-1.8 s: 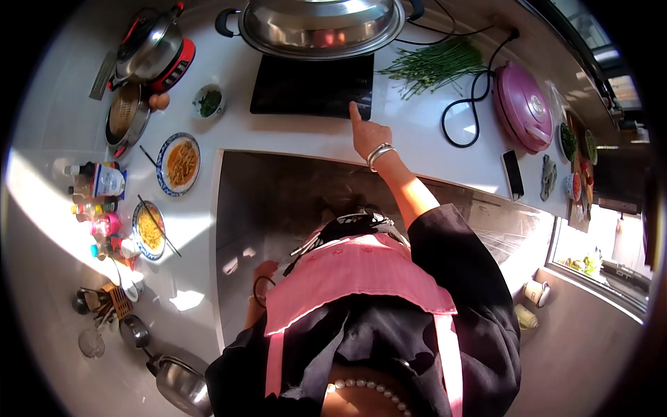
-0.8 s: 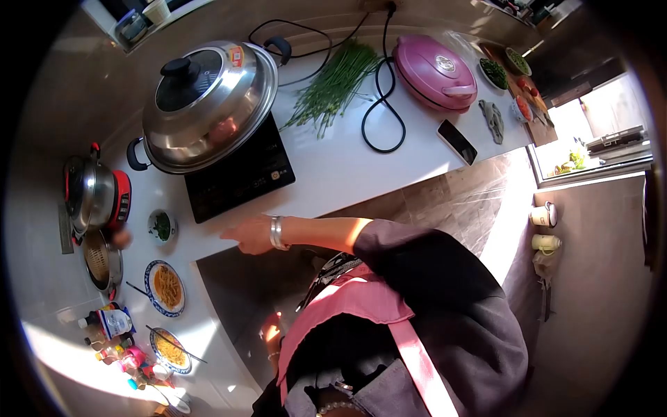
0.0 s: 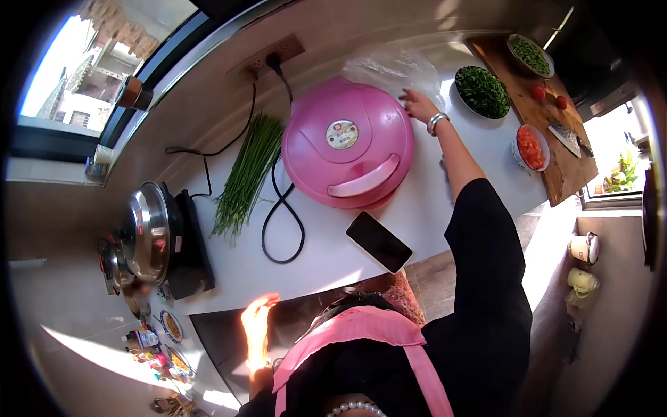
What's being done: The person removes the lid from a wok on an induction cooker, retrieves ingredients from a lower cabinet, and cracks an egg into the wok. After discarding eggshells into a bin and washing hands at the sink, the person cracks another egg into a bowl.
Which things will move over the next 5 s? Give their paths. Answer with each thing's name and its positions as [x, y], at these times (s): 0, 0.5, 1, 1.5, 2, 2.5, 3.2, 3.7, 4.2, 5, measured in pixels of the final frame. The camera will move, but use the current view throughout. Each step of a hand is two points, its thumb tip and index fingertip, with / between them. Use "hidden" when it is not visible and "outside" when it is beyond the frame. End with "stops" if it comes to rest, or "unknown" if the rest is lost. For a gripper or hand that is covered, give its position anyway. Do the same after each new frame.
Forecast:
domed steel wok lid with black knob: [146, 231] [146, 231] [146, 231] [146, 231] [146, 231] [146, 231] [147, 235] [125, 234] [120, 167] [116, 165]
pink electric griddle: [347, 143] [351, 142] [340, 150] [346, 151] [346, 148] [331, 146] stops
left hand: [266, 304]/[270, 299] [361, 193]/[365, 176] [348, 194]/[356, 186] [349, 199]/[357, 190] [348, 206]/[359, 192] [265, 284]/[260, 272] [207, 369]/[205, 364] [188, 362]/[189, 358] [176, 341]/[178, 336] [189, 370]/[187, 367]
right hand: [406, 101]/[400, 94] [384, 93]/[375, 94] [360, 91]/[354, 93] [364, 93]/[353, 95] [380, 103]/[369, 94] [405, 112]/[393, 104] [113, 250]/[106, 231] [73, 231]/[78, 226] [95, 193]/[98, 189] [141, 215]/[141, 210]

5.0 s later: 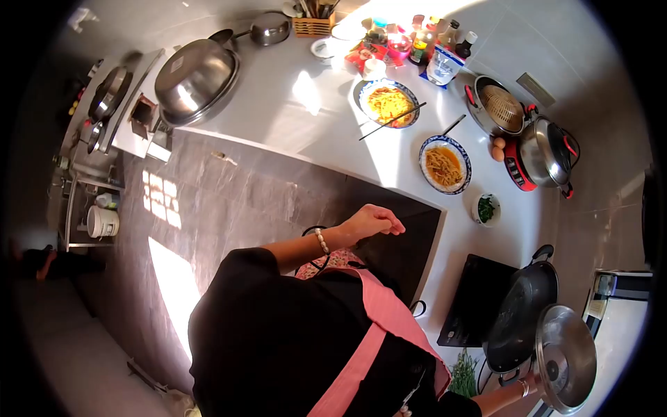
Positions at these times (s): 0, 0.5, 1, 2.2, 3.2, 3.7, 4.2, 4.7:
domed steel wok lid with black knob: [565, 360] [566, 364] [383, 152] [287, 103] [294, 100] [287, 87] [292, 88] [292, 88]
left hand: [392, 224]/[399, 228] [304, 194]/[309, 191] [225, 155]/[267, 150] [240, 131]/[242, 125] [247, 130]/[241, 119] [257, 136]/[256, 119] [254, 132]/[257, 130] [284, 181]/[291, 183]
right hand: [532, 351]/[533, 351] [542, 332]/[546, 330] [355, 168]/[358, 161] [363, 213]/[358, 210] [386, 257]/[381, 252] [389, 274]/[386, 268] [393, 282]/[390, 276] [403, 290]/[403, 282]

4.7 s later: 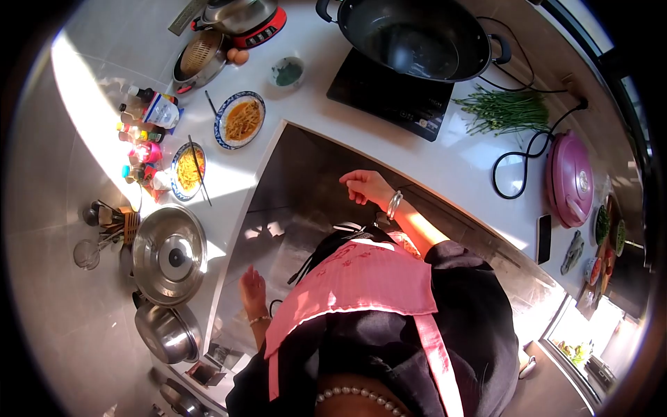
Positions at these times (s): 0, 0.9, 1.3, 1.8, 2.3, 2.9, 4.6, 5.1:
domed steel wok lid with black knob: [171, 255] [171, 255] [171, 255] [171, 255] [171, 256] [170, 256] [368, 18] [569, 34]
left hand: [241, 278]/[245, 271] [261, 218]/[267, 214] [260, 188]/[268, 186] [221, 208]/[229, 200] [193, 291]/[200, 276] [200, 286]/[208, 276] [268, 62]/[283, 52] [330, 35]/[352, 32]
right hand: [349, 183]/[343, 180] [365, 122]/[367, 98] [364, 119]/[369, 96] [343, 139]/[344, 122] [333, 146]/[332, 133] [334, 149]/[330, 136] [430, 1]/outside unknown

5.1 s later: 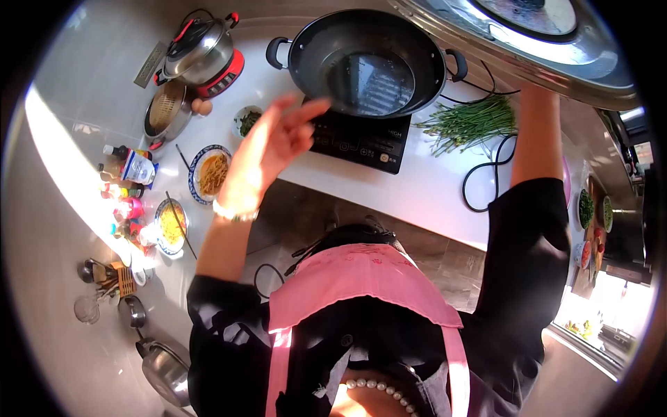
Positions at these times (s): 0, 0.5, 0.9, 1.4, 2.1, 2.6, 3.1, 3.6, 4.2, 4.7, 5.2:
domed steel wok lid with black knob: [526, 36] [451, 16] [357, 41] [357, 58] [361, 61] [371, 50] stops
bright red tomato: hidden hidden hidden hidden hidden [599, 235] [599, 235] [599, 235] [599, 235] [598, 233] [607, 253]
left hand: [270, 108]/[292, 98] [242, 195]/[248, 191] [241, 197]/[246, 194] [241, 196]/[245, 193] [248, 189]/[253, 187] [285, 183]/[292, 181] [452, 261]/[457, 258] [572, 306]/[575, 301] [604, 256]/[607, 249] [596, 238]/[600, 232] [609, 250]/[607, 246]
right hand: [525, 2]/outside outside outside [357, 15]/[355, 1] [356, 20]/[359, 7] [392, 101]/[404, 80] [494, 316]/[499, 310] [535, 327]/[538, 322] [590, 293]/[591, 288] [603, 271]/[605, 265] [605, 256]/[606, 249]

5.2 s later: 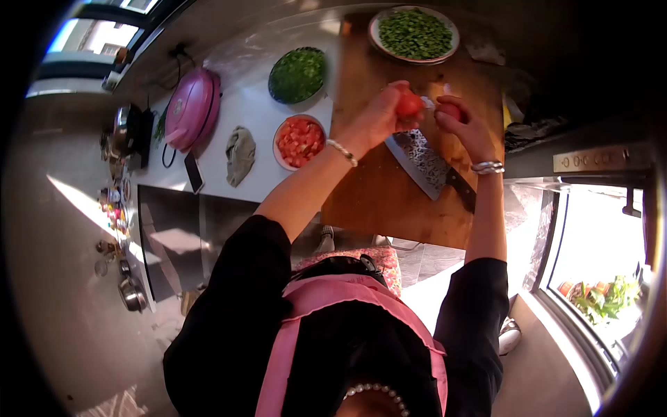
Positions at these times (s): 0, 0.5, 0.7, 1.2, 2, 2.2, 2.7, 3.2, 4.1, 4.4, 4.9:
bright red tomato: [407, 104] [382, 180] [365, 216] [460, 157] [184, 309] [189, 342] [202, 393] outside outside outside outside
orange-red tomato with stem: [449, 111] [413, 206] [378, 251] [273, 294] [199, 317] [200, 348] [205, 392] outside [200, 416] outside outside
left hand: [395, 90]/[408, 89] [380, 169]/[391, 159] [375, 225]/[375, 191] [411, 211]/[417, 195] [235, 401]/[234, 395] [242, 413]/[242, 407] outside outside outside outside outside
right hand: [442, 117]/[445, 101] [421, 192]/[411, 172] [365, 248]/[371, 195] [457, 159]/[457, 145] [181, 311]/[181, 310] [185, 341]/[187, 345] [197, 390]/[201, 393] [201, 416]/outside [196, 416]/outside outside outside

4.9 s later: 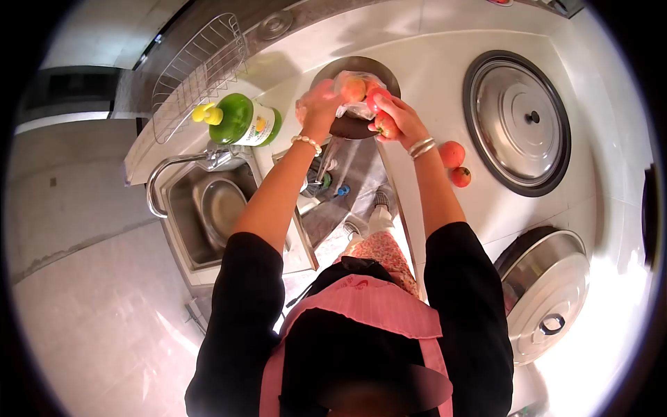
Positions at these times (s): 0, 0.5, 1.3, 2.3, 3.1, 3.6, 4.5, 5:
bright red tomato: [377, 99] [395, 90] [420, 87] [350, 95] [360, 100] [358, 101] [353, 103] hidden
orange-red tomato with stem: [387, 125] [400, 115] [429, 116] [327, 89] [338, 94] hidden hidden hidden
large red tomato: [451, 154] [451, 154] [451, 154] [451, 154] [446, 151] [335, 92] [329, 102] [292, 136]
small red tomato with stem: [461, 177] [461, 177] [461, 177] [461, 177] hidden hidden [361, 85] [361, 105]
clear plastic bag of tomatoes: [349, 94] [350, 97] [353, 94] [342, 95] [353, 97] [348, 99] [346, 100] [331, 125]
left hand: [338, 95]/[326, 84] [316, 94]/[306, 74] [306, 89]/[298, 60] [299, 82]/[295, 67] [309, 97]/[304, 79] [303, 81]/[298, 66] [279, 83]/[278, 66] [184, 78]/[233, 34]
right hand: [379, 95]/[375, 101] [404, 85]/[389, 91] [432, 88]/[410, 82] [374, 86]/[364, 68] [446, 166]/[459, 132] [339, 107]/[334, 74] [380, 80]/[386, 82] [385, 77]/[370, 75]

